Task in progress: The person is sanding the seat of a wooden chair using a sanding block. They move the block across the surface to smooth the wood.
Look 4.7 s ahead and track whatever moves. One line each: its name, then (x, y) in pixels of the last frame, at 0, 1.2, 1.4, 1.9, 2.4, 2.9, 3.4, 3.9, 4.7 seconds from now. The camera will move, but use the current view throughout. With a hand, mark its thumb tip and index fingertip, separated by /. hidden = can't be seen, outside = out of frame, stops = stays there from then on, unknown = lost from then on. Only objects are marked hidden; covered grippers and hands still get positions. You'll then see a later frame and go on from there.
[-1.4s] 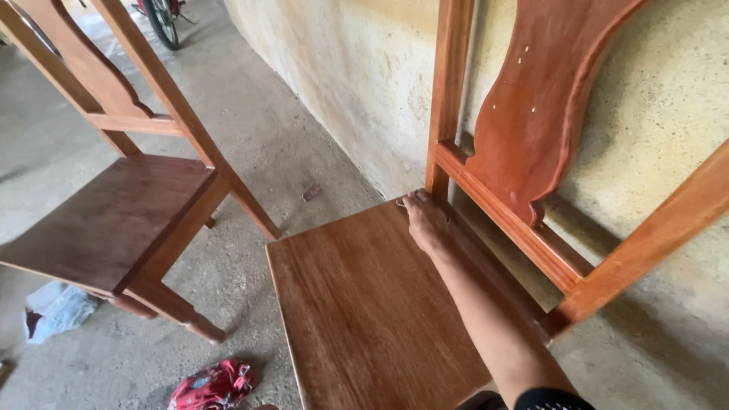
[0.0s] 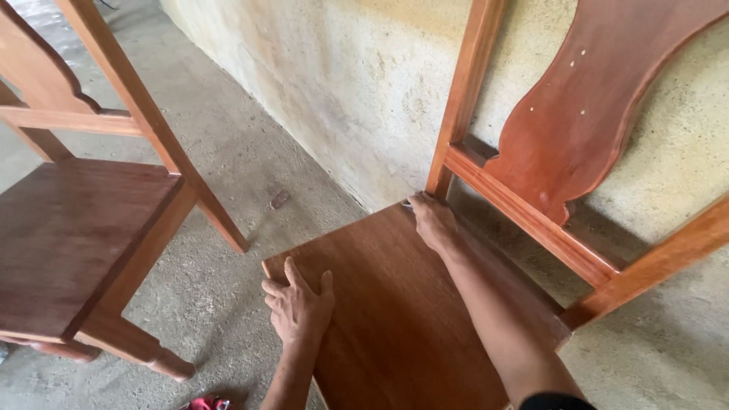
small folded sandpaper block: (413, 203) (418, 206) (414, 198) (412, 200) (429, 214) (431, 220) (413, 204) (405, 202) (405, 205)
right hand: (419, 207)/(412, 202) (427, 211)/(414, 200) (419, 203)/(409, 191) (415, 208)/(406, 194) (436, 221)/(427, 212) (436, 223)/(425, 218) (416, 214)/(408, 203) (413, 205)/(403, 197) (408, 211)/(398, 206)

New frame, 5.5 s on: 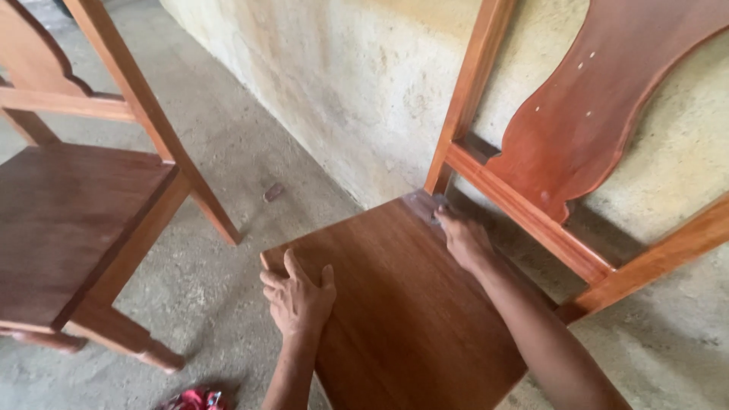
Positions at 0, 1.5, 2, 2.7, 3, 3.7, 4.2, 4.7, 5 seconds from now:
small folded sandpaper block: (440, 213) (399, 202) (398, 212) (393, 221) (396, 234) (425, 288) (425, 312) (389, 221) (393, 226)
left hand: (327, 268)/(280, 252) (323, 271)/(279, 254) (327, 275)/(285, 257) (327, 271)/(280, 254) (327, 269)/(280, 252) (329, 270)/(282, 251) (324, 272)/(290, 252) stops
right hand: (444, 215)/(434, 206) (405, 207)/(396, 198) (403, 219)/(398, 212) (396, 223)/(389, 212) (400, 239)/(396, 232) (432, 303)/(423, 279) (430, 330)/(422, 308) (387, 225)/(379, 233) (399, 233)/(390, 228)

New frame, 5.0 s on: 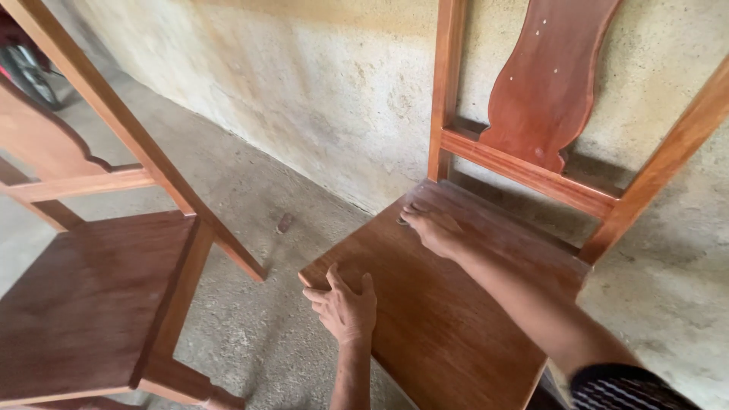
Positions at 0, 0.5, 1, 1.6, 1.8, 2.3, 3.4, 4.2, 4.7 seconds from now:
small folded sandpaper block: (408, 216) (394, 204) (391, 207) (410, 234) (395, 220) (397, 221) (437, 261) (493, 278) (509, 285)
left hand: (365, 276)/(326, 264) (367, 277)/(328, 264) (365, 277)/(323, 266) (370, 270)/(328, 257) (366, 270)/(323, 259) (326, 304)/(343, 299) (331, 310)/(346, 307) (351, 312)/(356, 303) (346, 328)/(358, 304)
right hand: (415, 221)/(406, 220) (400, 203)/(408, 210) (405, 206)/(405, 210) (421, 239)/(405, 231) (407, 224)/(391, 221) (406, 231)/(393, 221) (453, 275)/(433, 258) (508, 290)/(484, 270) (526, 296)/(502, 281)

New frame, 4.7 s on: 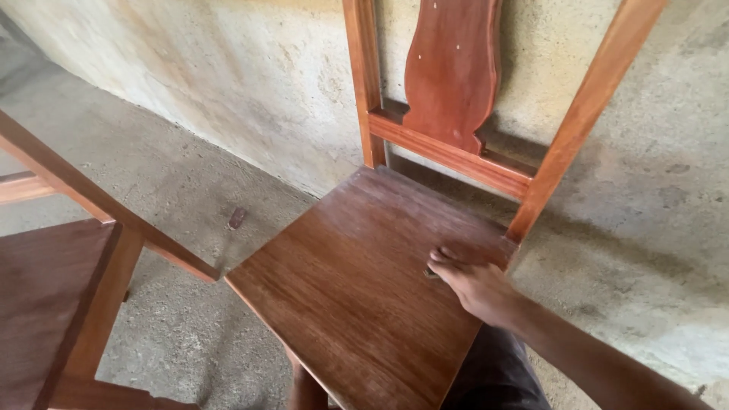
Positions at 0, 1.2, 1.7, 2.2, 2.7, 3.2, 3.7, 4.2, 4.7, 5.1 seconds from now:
small folded sandpaper block: (436, 266) (371, 235) (368, 233) (416, 231) (414, 234) (401, 235) (389, 230) (410, 260) (418, 270) (383, 230)
left hand: (283, 323)/(297, 297) (290, 323)/(299, 303) (283, 314)/(291, 303) (285, 320)/(303, 317) (291, 314)/(302, 300) (297, 318)/(305, 302) (335, 266)/(339, 250) (388, 235)/(400, 227) (283, 311)/(300, 300) (292, 316)/(304, 308)
right hand: (453, 276)/(430, 263) (384, 242)/(367, 234) (387, 241)/(364, 230) (432, 243)/(411, 229) (425, 250)/(409, 235) (414, 240)/(399, 233) (403, 240)/(384, 228) (417, 276)/(404, 261) (430, 279)/(412, 263) (401, 238)/(379, 230)

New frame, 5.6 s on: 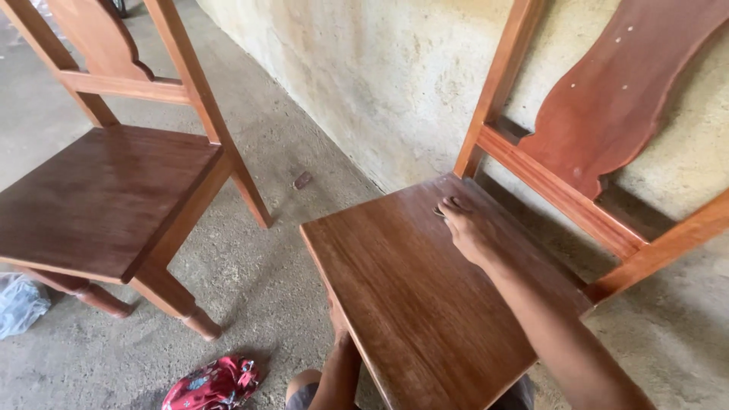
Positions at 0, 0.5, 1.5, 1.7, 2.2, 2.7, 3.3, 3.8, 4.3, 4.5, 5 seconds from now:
small folded sandpaper block: (445, 210) (442, 198) (385, 192) (401, 225) (394, 223) (391, 234) (384, 225) (381, 296) (345, 295) (319, 240) (312, 225)
left hand: (327, 281)/(335, 279) (331, 282)/(342, 285) (330, 276)/(357, 278) (333, 275)/(362, 279) (337, 274)/(347, 274) (336, 275)/(356, 272) (334, 274)/(366, 274) (344, 273)/(340, 272) (362, 274)/(360, 271) (367, 279)/(355, 272) (344, 272)/(375, 276)
right hand: (449, 219)/(442, 208) (443, 207)/(436, 195) (391, 201)/(381, 190) (412, 237)/(399, 224) (401, 231)/(388, 218) (401, 244)/(387, 231) (393, 237)/(379, 224) (397, 298)/(377, 283) (353, 304)/(335, 293) (329, 248)/(313, 239) (321, 232)/(306, 221)

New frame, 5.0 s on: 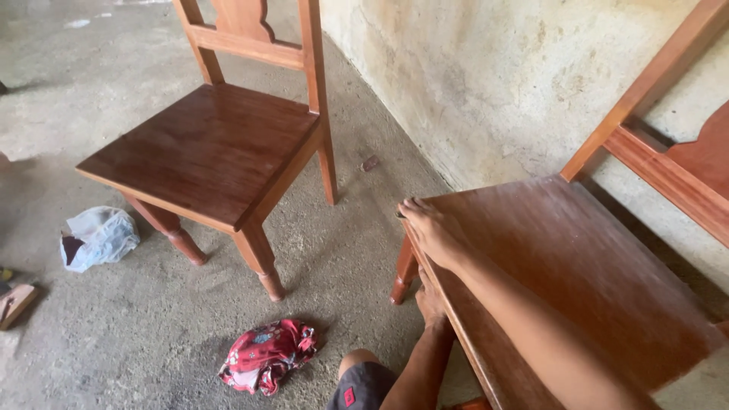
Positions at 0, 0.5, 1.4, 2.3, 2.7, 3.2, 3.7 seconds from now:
small folded sandpaper block: (407, 210) (405, 203) (423, 200) (420, 197) (428, 197) (421, 194) (444, 203)
left hand: (422, 263)/(450, 272) (433, 265)/(427, 266) (437, 262)/(426, 263) (459, 224)/(400, 209) (463, 222)/(403, 213) (474, 222)/(409, 202) (466, 220)/(408, 202)
right hand: (415, 218)/(400, 205) (425, 217)/(404, 203) (436, 217)/(420, 201) (420, 214)/(418, 199) (426, 206)/(423, 192) (418, 210)/(414, 195) (453, 219)/(441, 201)

